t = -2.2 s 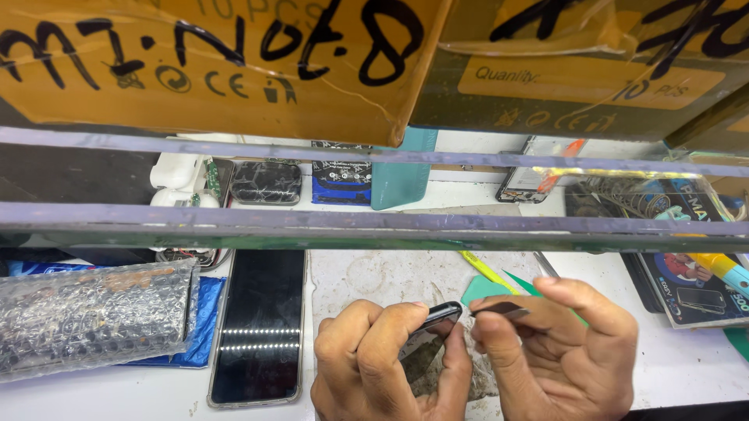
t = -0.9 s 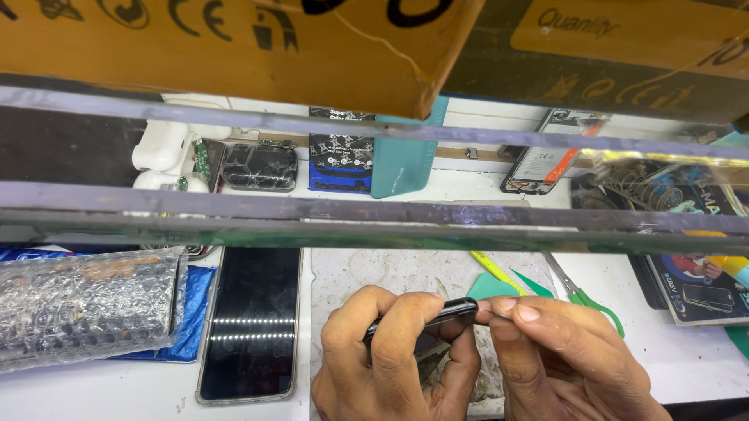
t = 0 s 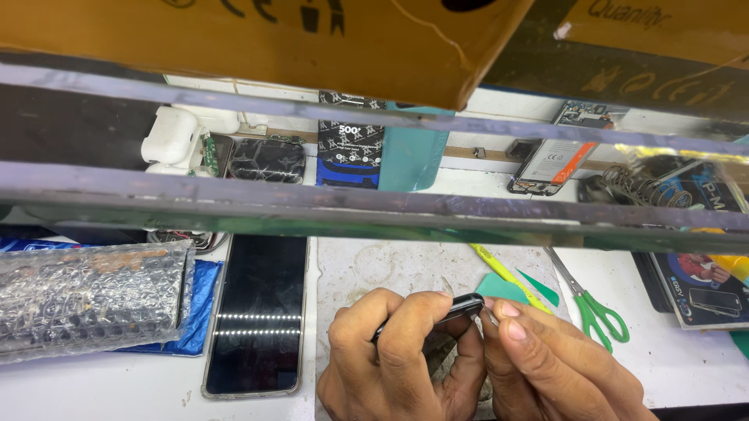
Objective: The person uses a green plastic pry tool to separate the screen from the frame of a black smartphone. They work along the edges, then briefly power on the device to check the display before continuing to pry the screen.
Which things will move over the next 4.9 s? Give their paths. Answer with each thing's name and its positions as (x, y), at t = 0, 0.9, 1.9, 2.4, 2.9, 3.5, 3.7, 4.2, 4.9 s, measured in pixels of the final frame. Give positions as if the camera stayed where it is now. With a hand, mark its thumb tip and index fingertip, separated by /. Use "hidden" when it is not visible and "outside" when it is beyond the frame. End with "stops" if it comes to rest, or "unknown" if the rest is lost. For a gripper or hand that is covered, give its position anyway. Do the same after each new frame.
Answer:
black smartphone: (435, 333) (436, 343) (470, 333) (472, 334) (473, 337) (474, 337) (474, 336) (462, 337) (441, 331)
small metal razor blade: (490, 315) (490, 318) (508, 318) (507, 325) (504, 325) (501, 327) (500, 326) (534, 315) (509, 320)
left hand: (470, 307)/(436, 299) (451, 307)/(428, 308) (473, 320)/(470, 295) (469, 319)/(475, 301) (469, 317)/(477, 306) (470, 314)/(476, 305) (466, 315)/(475, 306) (460, 312)/(461, 304) (481, 332)/(455, 288)
right hand: (487, 332)/(505, 317) (488, 327)/(516, 312) (504, 319)/(522, 297) (514, 334)/(533, 319) (513, 352)/(526, 330) (513, 345)/(529, 328) (514, 344)/(525, 323) (538, 324)/(554, 297) (551, 289)/(554, 273)

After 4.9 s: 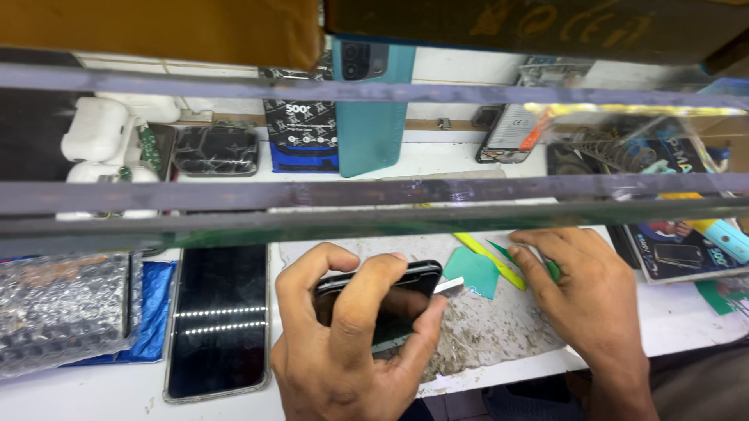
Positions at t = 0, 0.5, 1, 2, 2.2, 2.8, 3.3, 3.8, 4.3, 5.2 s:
black smartphone: (386, 306) (384, 315) (386, 309) (393, 308) (395, 309) (390, 322) (382, 319) (385, 306) (394, 310) (386, 390)
yellow toothbrush: (496, 262) (496, 262) (455, 225) (423, 374) (519, 301) (537, 305) (478, 311) (522, 295) (544, 283) (537, 244)
left hand: (433, 302)/(394, 261) (436, 309)/(391, 263) (436, 305)/(391, 262) (439, 307)/(393, 261) (429, 308)/(391, 264) (425, 307)/(387, 288) (432, 300)/(379, 273) (426, 299)/(375, 255) (450, 302)/(369, 245) (277, 306)/(428, 297)
right hand: (514, 249)/(517, 232) (478, 269)/(482, 240) (471, 235)/(479, 221) (458, 374)/(440, 370) (517, 302)/(534, 279) (523, 294)/(544, 290) (481, 298)/(496, 296) (510, 286)/(522, 273) (467, 291)/(475, 270) (468, 285)/(479, 267)

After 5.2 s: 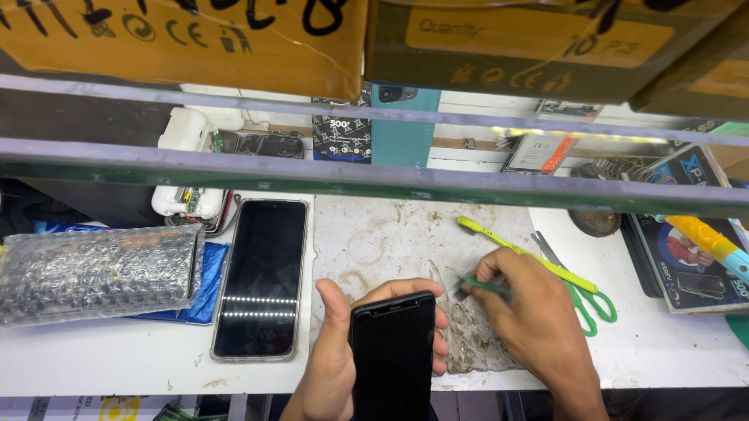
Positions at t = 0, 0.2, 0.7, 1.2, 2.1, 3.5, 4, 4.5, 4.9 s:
black smartphone: (393, 360) (391, 360) (397, 348) (399, 349) (404, 343) (406, 331) stops
wide green plastic pry tool: (485, 285) (503, 303) (471, 313) (469, 328) (456, 328) (453, 329) (448, 328) stops
left hand: (315, 282)/(435, 292) (320, 289)/(432, 301) (328, 295)/(432, 312) (351, 293)/(434, 317) (367, 301)/(437, 318) (388, 301)/(430, 325) (382, 304)/(427, 322) (385, 306)/(427, 326) (384, 302)/(426, 331)
right hand: (475, 293)/(486, 278) (482, 301)/(483, 288) (449, 312)/(451, 299) (443, 323)/(449, 310) (436, 326)/(450, 308) (436, 323)/(445, 306) (434, 318)/(450, 306) (433, 315)/(446, 303) (437, 315)/(444, 300)

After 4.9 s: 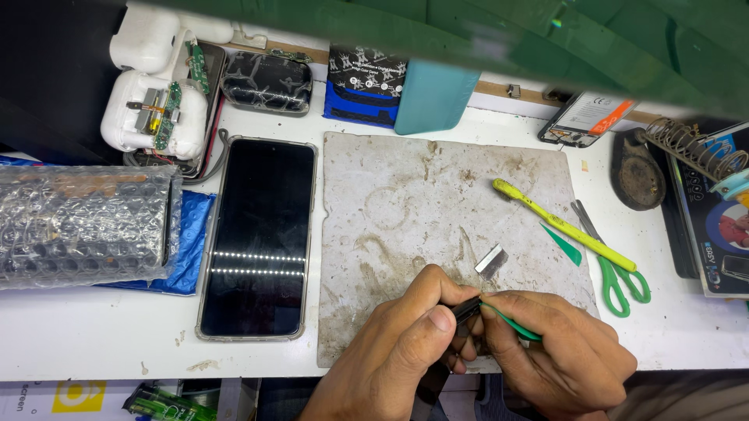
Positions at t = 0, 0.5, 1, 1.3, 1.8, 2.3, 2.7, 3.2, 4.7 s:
black smartphone: (456, 327) (460, 323) (456, 345) (458, 343) (437, 342) (475, 345) (478, 347) (489, 361) (465, 292)
wide green plastic pry tool: (515, 324) (524, 333) (546, 327) (561, 316) (585, 326) (596, 337) (601, 341) (597, 320) (499, 292)
left hand: (439, 296)/(477, 327) (443, 302)/(477, 322) (444, 299)/(467, 310) (428, 301)/(464, 294) (391, 311)/(432, 303) (444, 309)/(470, 304) (458, 315)/(474, 306) (445, 312)/(490, 292) (418, 298)/(404, 267)
right hand: (482, 300)/(498, 285) (485, 299)/(495, 284) (494, 297)/(504, 289) (511, 306)/(510, 288) (516, 305)/(523, 292) (520, 305)/(526, 302) (525, 303)/(533, 302) (535, 297)/(536, 287) (542, 308)/(532, 262)

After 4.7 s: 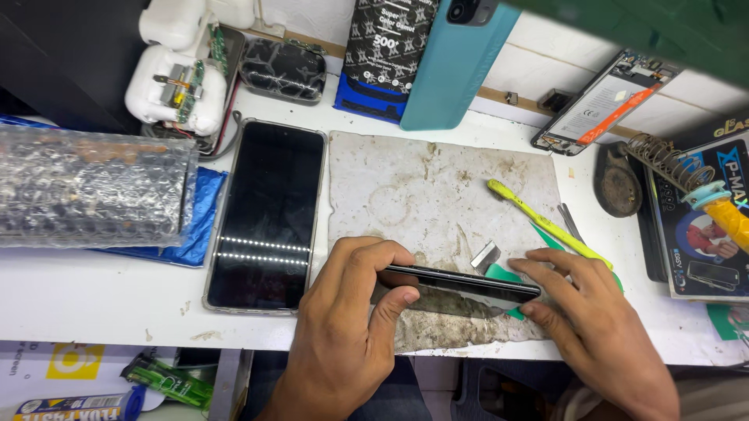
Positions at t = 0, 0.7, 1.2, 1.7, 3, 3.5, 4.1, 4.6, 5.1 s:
black smartphone: (456, 288) (443, 283) (428, 245) (430, 238) (390, 284) (385, 290) (378, 291) stops
left hand: (415, 288)/(404, 259) (407, 290)/(420, 263) (353, 331)/(323, 206) (409, 379)/(351, 222) (267, 240)/(433, 223) (280, 247)/(434, 245) (270, 249)/(427, 246) (269, 256)/(429, 248) (267, 258)/(428, 250)
right hand: (525, 306)/(518, 264) (492, 307)/(498, 266) (520, 283)/(487, 258) (509, 287)/(480, 260) (494, 309)/(454, 281) (457, 315)/(454, 299) (484, 321)/(458, 297) (410, 368)/(499, 301) (477, 335)/(517, 302)

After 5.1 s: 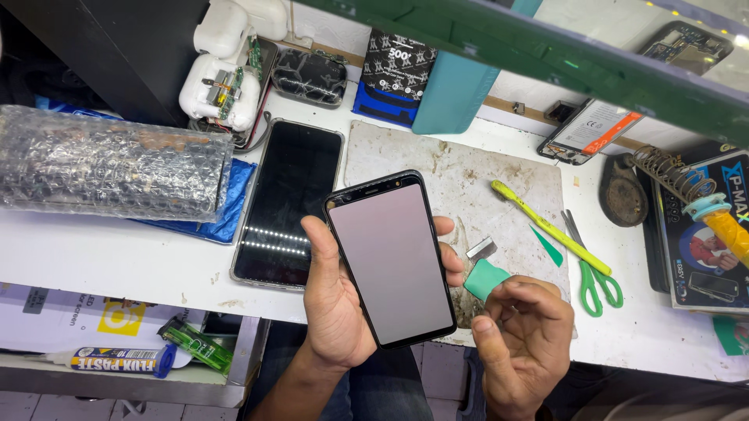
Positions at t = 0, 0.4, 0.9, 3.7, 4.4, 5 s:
black smartphone: (391, 260) (393, 263) (394, 263) (447, 280) (421, 282) (452, 288)
wide green plastic pry tool: (486, 280) (486, 280) (486, 280) (486, 280) (479, 278) (528, 271)
left hand: (300, 225)/(437, 228) (303, 223)/(441, 235) (301, 227)/(441, 235) (371, 243)/(486, 256) (343, 234)/(472, 250) (383, 261)/(480, 238)
right hand: (479, 316)/(517, 287) (464, 316)/(510, 286) (440, 340)/(508, 282) unknown

